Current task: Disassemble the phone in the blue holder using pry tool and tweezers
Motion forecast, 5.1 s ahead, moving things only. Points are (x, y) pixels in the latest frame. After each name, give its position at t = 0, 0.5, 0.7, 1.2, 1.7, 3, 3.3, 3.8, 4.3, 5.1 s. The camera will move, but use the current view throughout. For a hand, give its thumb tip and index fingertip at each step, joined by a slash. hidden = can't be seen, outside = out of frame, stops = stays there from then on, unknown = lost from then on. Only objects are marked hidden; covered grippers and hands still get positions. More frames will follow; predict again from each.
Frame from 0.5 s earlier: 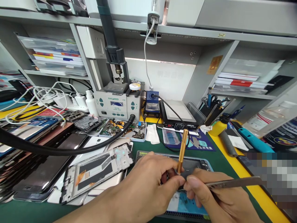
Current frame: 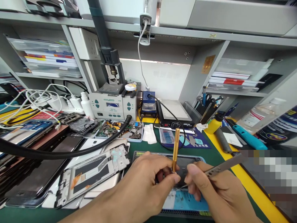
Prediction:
gold-handled pry tool: (176, 151) (177, 156) (178, 155) (179, 155) (181, 154) (180, 156) (182, 155) (180, 152) (177, 150) (178, 150)
metal tweezers: (215, 171) (216, 167) (216, 166) (215, 167) (213, 166) (218, 164) (217, 165) (214, 164) (215, 171) (216, 176)
left hand: (177, 174)/(174, 189) (181, 177)/(172, 191) (181, 178)/(173, 192) (181, 176)/(177, 191) (182, 176)/(176, 191) (184, 176)/(188, 188) (183, 177)/(181, 192) (181, 177)/(177, 191) (180, 174)/(177, 188) (180, 174)/(178, 190)
right hand: (188, 167)/(189, 193) (190, 163)/(189, 188) (189, 162)/(188, 188) (189, 161)/(187, 187) (187, 161)/(192, 194) (193, 158)/(190, 185) (192, 159)/(188, 186) (191, 158)/(188, 186) (191, 167)/(192, 197) (193, 171)/(191, 197)

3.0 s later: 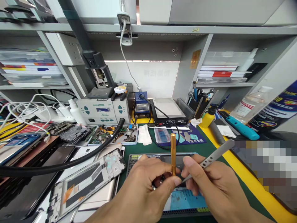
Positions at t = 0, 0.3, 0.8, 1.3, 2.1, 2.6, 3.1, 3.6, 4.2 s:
gold-handled pry tool: (174, 155) (175, 154) (173, 151) (171, 149) stops
metal tweezers: (209, 160) (208, 161) (205, 161) (207, 168) (207, 172) (209, 169) (210, 176) stops
left hand: (178, 176)/(182, 187) (177, 177)/(176, 192) (175, 176)/(172, 192) (174, 173)/(172, 188) (174, 174)/(173, 190) (174, 174)/(174, 189) (174, 174)/(172, 190) (174, 175)/(169, 192) (177, 174)/(169, 192)
right hand: (184, 157)/(184, 185) (184, 158)/(183, 185) (182, 157)/(183, 185) (183, 166)/(186, 196) (184, 170)/(186, 196) (184, 167)/(186, 193) (185, 172)/(184, 196) (185, 172)/(182, 196) (183, 173)/(186, 201)

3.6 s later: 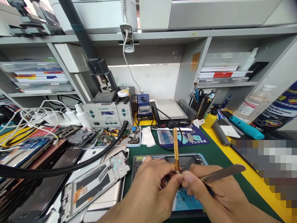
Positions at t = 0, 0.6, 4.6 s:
left hand: (178, 176)/(174, 192) (181, 174)/(174, 192) (184, 175)/(184, 186)
right hand: (188, 172)/(187, 196) (187, 174)/(191, 201) (180, 174)/(188, 192)

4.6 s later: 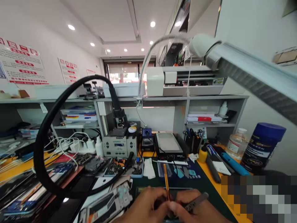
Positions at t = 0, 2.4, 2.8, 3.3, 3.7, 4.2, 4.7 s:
gold-handled pry tool: (167, 182) (160, 183) (161, 182) (162, 181) stops
left hand: (173, 202)/(174, 214) (167, 198)/(169, 212) (169, 198)/(171, 211) (168, 197)/(170, 211) (167, 198)/(166, 214) (167, 199)/(164, 214) (169, 199)/(169, 214)
right hand: (169, 199)/(177, 219) (171, 197)/(187, 216) (171, 196)/(186, 217) (171, 196)/(185, 219) (171, 197)/(185, 220) (171, 197)/(185, 221) (171, 197)/(185, 219)

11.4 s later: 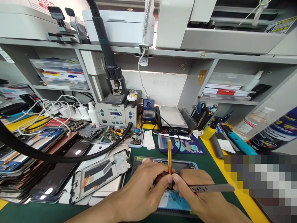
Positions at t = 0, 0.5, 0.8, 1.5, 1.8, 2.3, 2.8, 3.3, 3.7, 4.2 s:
left hand: (171, 175)/(174, 184) (170, 176)/(169, 190) (170, 176)/(167, 190) (171, 176)/(166, 190) (173, 176)/(169, 191) (170, 180)/(171, 185) (174, 177)/(172, 189) (172, 177)/(167, 190) (171, 178)/(170, 192) (171, 178)/(167, 190)
right hand: (178, 176)/(179, 196) (177, 173)/(184, 198) (176, 173)/(183, 197) (176, 173)/(184, 198) (176, 174)/(184, 197) (176, 175)/(193, 194) (176, 173)/(187, 195) (176, 173)/(185, 197) stops

